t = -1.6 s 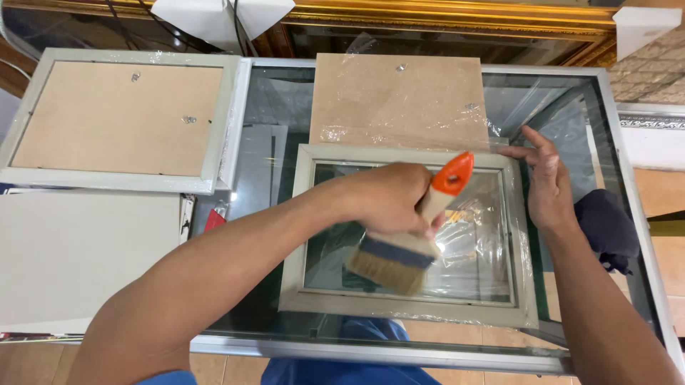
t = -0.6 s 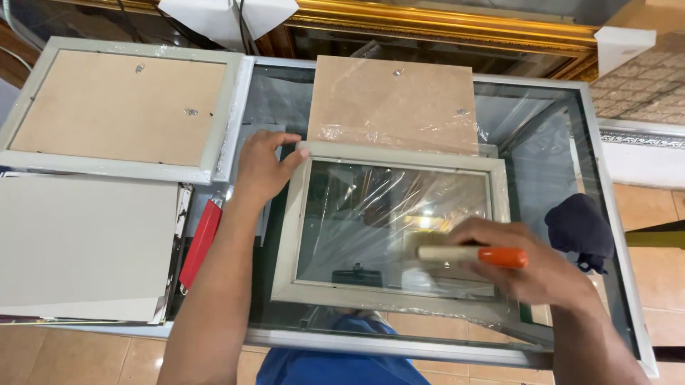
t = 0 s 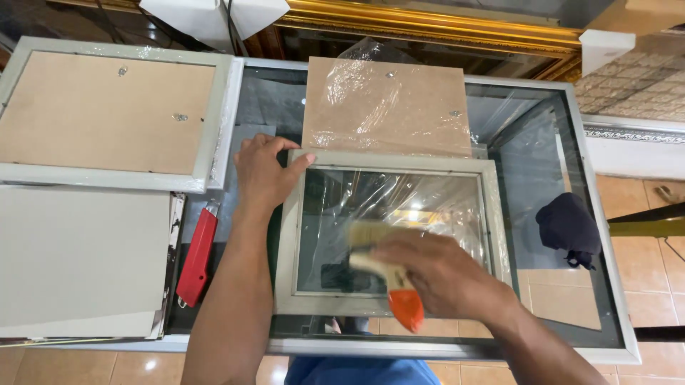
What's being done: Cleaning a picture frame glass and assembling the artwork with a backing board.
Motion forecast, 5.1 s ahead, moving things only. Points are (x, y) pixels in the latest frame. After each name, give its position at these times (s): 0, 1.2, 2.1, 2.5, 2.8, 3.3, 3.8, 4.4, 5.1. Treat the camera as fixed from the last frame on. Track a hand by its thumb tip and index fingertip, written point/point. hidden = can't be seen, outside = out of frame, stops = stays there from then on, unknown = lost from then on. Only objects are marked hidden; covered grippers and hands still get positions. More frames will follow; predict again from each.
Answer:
wide paintbrush with orange-tipped handle: (385, 267) (342, 214) (412, 174) (416, 213) (445, 141) (363, 199) (340, 257) (395, 298) (509, 313)
left hand: (312, 159)/(296, 154) (302, 151)/(295, 151) (287, 153)/(307, 142) (301, 154)/(305, 133) (304, 155)/(297, 130) (303, 157)/(298, 150) (302, 157)/(295, 152) stops
right hand: (404, 272)/(372, 255) (329, 220)/(318, 208) (392, 175)/(394, 153) (388, 214)/(386, 189) (429, 146)/(426, 122) (346, 205)/(343, 178) (332, 264)/(322, 229) (388, 313)/(367, 282) (500, 325)/(468, 307)

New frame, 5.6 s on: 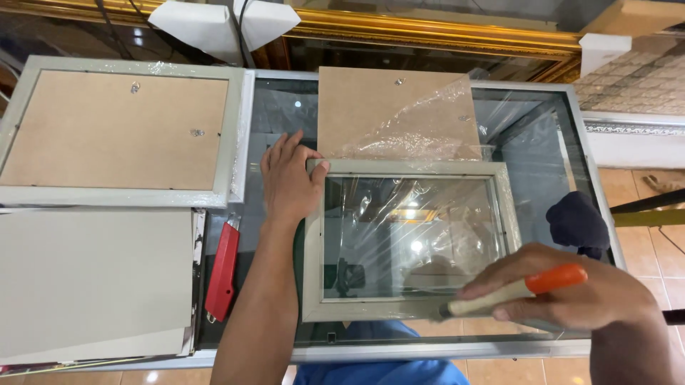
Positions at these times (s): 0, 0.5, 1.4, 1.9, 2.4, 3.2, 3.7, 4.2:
wide paintbrush with orange-tipped handle: (492, 298) (453, 307) (364, 270) (557, 205) (403, 190) (407, 211) (450, 219) (575, 247)
left hand: (323, 166)/(315, 162) (325, 164)/(318, 161) (312, 162)/(310, 156) stops
right hand: (501, 315)/(468, 303) (444, 315)/(413, 311) (364, 274)/(329, 262) (560, 197)/(553, 180) (388, 185)/(389, 166) (397, 206)/(396, 185) (440, 218)/(440, 197) (578, 239)/(573, 226)

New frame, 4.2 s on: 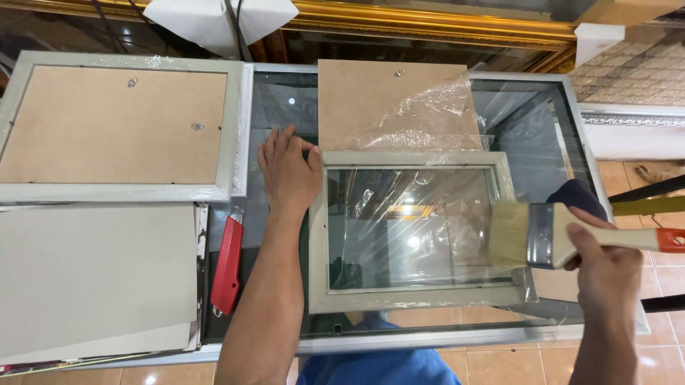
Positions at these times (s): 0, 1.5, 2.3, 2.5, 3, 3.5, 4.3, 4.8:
wide paintbrush with orange-tipped handle: (576, 236) (564, 224) (565, 185) (397, 207) (415, 251) (405, 193) (346, 162) (556, 160)
right hand: (579, 229)/(574, 216) (567, 218)/(562, 204) (561, 180)/(564, 166) (391, 214)/(384, 194) (412, 260)/(399, 249) (398, 196)/(398, 205) (335, 169)/(344, 168) (545, 157)/(545, 144)

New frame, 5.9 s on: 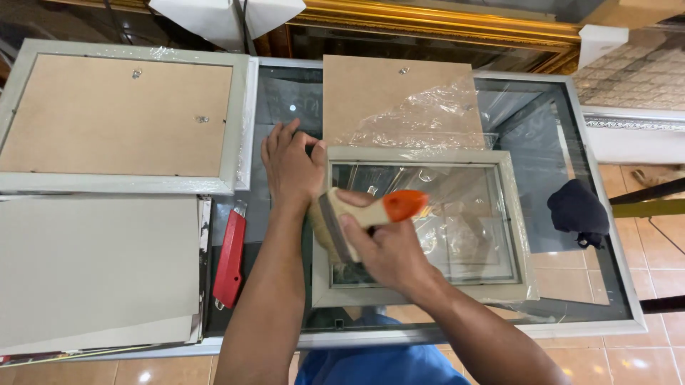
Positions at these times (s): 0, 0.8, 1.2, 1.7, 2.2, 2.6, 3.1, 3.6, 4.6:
wide paintbrush with orange-tipped handle: (359, 217) (380, 261) (587, 228) (536, 303) (563, 106) (543, 115) stops
dark navy cloth: (579, 211) (579, 211) (579, 211) (579, 211) (579, 211) (579, 211) (547, 202) (361, 185) (495, 222)
right hand: (348, 224)/(340, 196) (373, 270)/(366, 239) (580, 227)/(579, 203) (528, 326)/(498, 298) (556, 93)/(568, 82) (574, 160)/(596, 142) (538, 208)/(549, 184) (347, 204)/(356, 181) (487, 231)/(505, 210)

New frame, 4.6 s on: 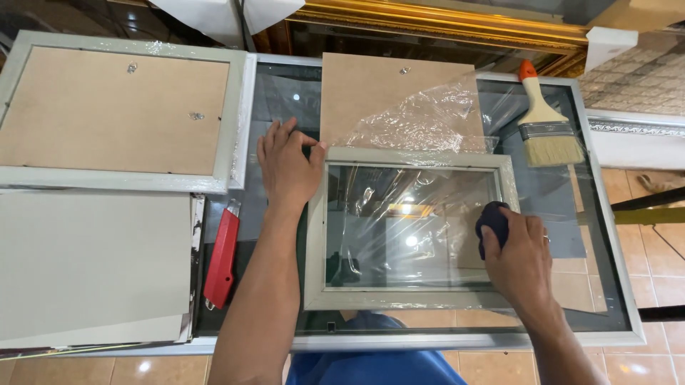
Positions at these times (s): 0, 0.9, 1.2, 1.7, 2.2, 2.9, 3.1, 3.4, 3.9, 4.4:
dark navy cloth: (493, 226) (409, 220) (333, 186) (337, 183) (500, 194) (347, 255) (384, 257) (475, 247) (425, 230) (350, 200)
right hand: (485, 234)/(504, 212) (405, 233)/(405, 205) (338, 197)/(334, 175) (335, 195)/(334, 172) (494, 198)/(489, 179) (359, 275)/(339, 262) (389, 281)/(373, 261) (478, 269)/(463, 245) (413, 246)/(418, 222) (338, 218)/(345, 195)

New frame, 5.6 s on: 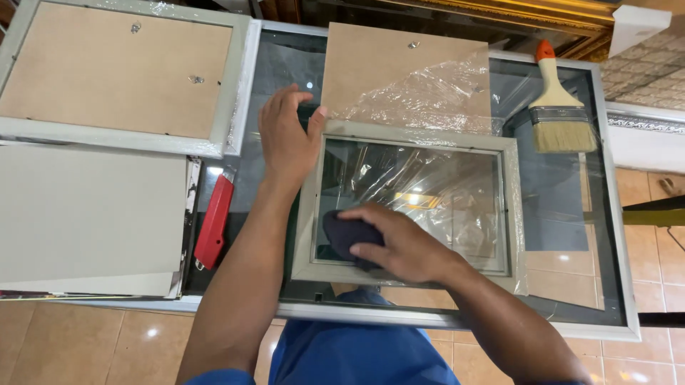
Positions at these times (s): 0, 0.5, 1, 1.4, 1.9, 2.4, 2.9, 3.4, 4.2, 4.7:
dark navy cloth: (352, 235) (418, 172) (416, 170) (395, 167) (355, 144) (348, 163) (341, 181) (502, 197) (394, 195) (451, 213)
left hand: (326, 107)/(311, 100) (430, 162)/(415, 129) (425, 166)/(409, 134) (407, 152)/(392, 138) (361, 131)/(339, 126) (518, 157)/(495, 153) (347, 160)/(321, 162) (513, 178)/(493, 176) (403, 183)/(378, 183) (461, 199)/(438, 196)
right hand: (355, 251)/(340, 216) (414, 181)/(432, 160) (417, 172)/(430, 157) (415, 170)/(422, 146) (524, 150)/(519, 142) (523, 156)/(511, 142) (512, 163)/(515, 139) (509, 156)/(510, 134) stops

